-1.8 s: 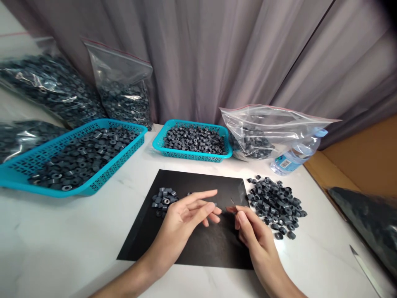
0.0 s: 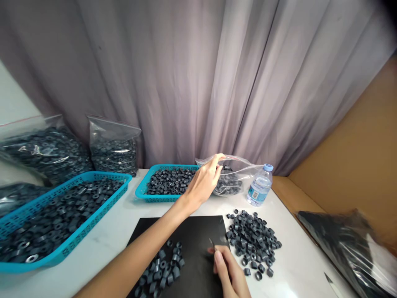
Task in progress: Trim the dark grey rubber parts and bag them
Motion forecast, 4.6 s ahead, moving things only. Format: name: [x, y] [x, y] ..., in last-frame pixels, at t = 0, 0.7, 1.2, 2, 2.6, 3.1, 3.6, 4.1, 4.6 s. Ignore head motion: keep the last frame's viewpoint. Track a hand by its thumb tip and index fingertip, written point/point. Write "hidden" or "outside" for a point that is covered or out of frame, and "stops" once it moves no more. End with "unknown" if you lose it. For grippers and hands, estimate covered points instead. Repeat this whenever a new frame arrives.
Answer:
small pink-handled cutters: hidden [217, 251] [223, 253] [222, 263] [221, 262] [222, 261] [220, 263] stops
dark grey rubber ring: hidden hidden [194, 255] [202, 257] [203, 262] [201, 265] stops
left hand: [222, 167]/[228, 159] [177, 250]/[176, 248] [192, 261]/[196, 255] [201, 261]/[205, 254] [205, 267]/[206, 259] [207, 273]/[209, 262] [205, 271]/[209, 261] [206, 271]/[208, 260] [207, 274]/[205, 266]

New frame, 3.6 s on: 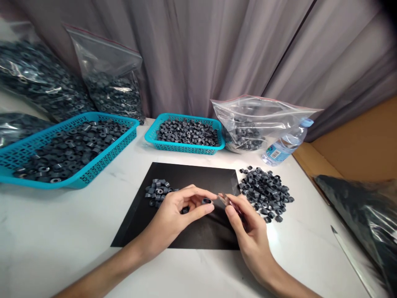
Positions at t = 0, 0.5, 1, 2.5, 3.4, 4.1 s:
left hand: [213, 207]/[217, 200] [214, 206]/[215, 199] [214, 209]/[212, 203] [208, 201]/[211, 193] [206, 200]/[206, 196] [207, 197]/[211, 194]

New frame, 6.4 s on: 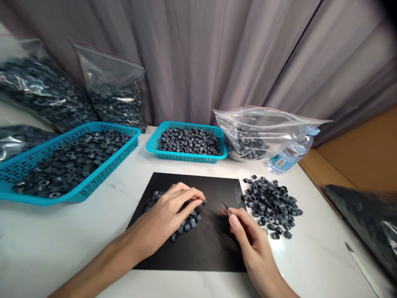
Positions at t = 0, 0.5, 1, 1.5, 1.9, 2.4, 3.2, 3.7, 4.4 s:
small pink-handled cutters: [228, 211] [229, 212] [229, 212] [230, 215] [227, 218] [230, 219] [233, 232] [231, 230] [231, 228]
dark grey rubber ring: [204, 202] [209, 209] [211, 208] [213, 210] [213, 211] [215, 216] [213, 218] [215, 223] [216, 224]
left hand: [198, 199]/[206, 204] [208, 213]/[212, 209] [213, 214]/[215, 200] [214, 214]/[217, 203] [215, 217]/[214, 204] [217, 222]/[219, 214] [213, 221]/[217, 217] [210, 223]/[220, 220] [210, 225]/[223, 221]
right hand: [232, 216]/[223, 214] [232, 218]/[223, 215] [233, 218]/[223, 214] [233, 225]/[224, 215] [231, 226]/[222, 212] [235, 228]/[226, 210] [240, 238]/[234, 215] [240, 236]/[234, 217] [241, 232]/[234, 214]

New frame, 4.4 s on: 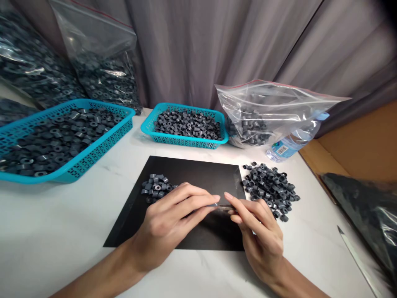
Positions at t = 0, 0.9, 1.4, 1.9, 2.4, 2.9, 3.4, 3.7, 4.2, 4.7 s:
small pink-handled cutters: [228, 210] [227, 210] [234, 205] [228, 211] [226, 211] [227, 211] [230, 207] [233, 202] [229, 204] [224, 202]
right hand: [238, 214]/[232, 196] [235, 215]/[228, 197] [241, 211]/[233, 195] [236, 215]/[227, 198] [234, 215]/[225, 198] [235, 216]/[227, 198] [239, 214]/[229, 199] [239, 208]/[231, 192] [237, 210]/[228, 195] [232, 209]/[221, 194]

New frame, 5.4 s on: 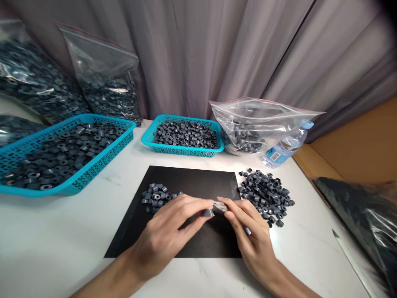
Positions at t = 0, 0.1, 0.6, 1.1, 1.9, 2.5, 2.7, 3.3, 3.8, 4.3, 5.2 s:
small pink-handled cutters: [223, 208] [227, 207] [233, 218] [232, 208] [231, 222] [233, 221] [233, 222] [233, 230] [270, 177] [278, 185] [238, 204]
dark grey rubber ring: [208, 213] [208, 208] [214, 218] [210, 207] [214, 217] [216, 217] [216, 216] hidden hidden hidden hidden
dark grey rubber ring: hidden hidden hidden hidden hidden hidden hidden hidden hidden [191, 191] [209, 206]
left hand: [202, 217]/[210, 207] [204, 216]/[208, 203] [210, 223]/[215, 216] [207, 213]/[213, 206] [208, 221]/[217, 217] [210, 223]/[215, 216] [209, 223]/[215, 214] [223, 235]/[221, 212] [189, 197]/[189, 193] [191, 196]/[192, 195] [210, 210]/[210, 211]
right hand: [231, 215]/[220, 200] [234, 214]/[224, 198] [226, 225]/[221, 213] [236, 214]/[229, 199] [237, 227]/[233, 207] [238, 226]/[236, 205] [238, 227]/[236, 206] [231, 227]/[225, 223] [266, 180]/[265, 184] [266, 182]/[262, 185] [223, 208]/[221, 215]

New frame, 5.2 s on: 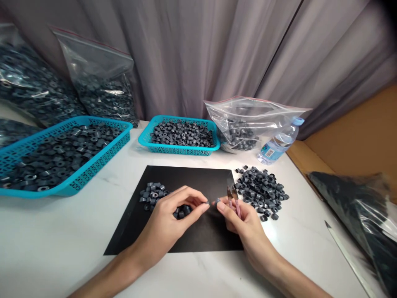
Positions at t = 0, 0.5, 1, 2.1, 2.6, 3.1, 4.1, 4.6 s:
left hand: [206, 205]/[206, 207] [207, 209]/[209, 202] [207, 210]/[212, 199] [216, 213]/[215, 203] [214, 211]/[210, 199] [215, 209]/[212, 196] stops
right hand: [219, 203]/[217, 210] [219, 203]/[218, 214] [219, 204]/[219, 216] [222, 203]/[231, 220] [222, 203]/[222, 215] stops

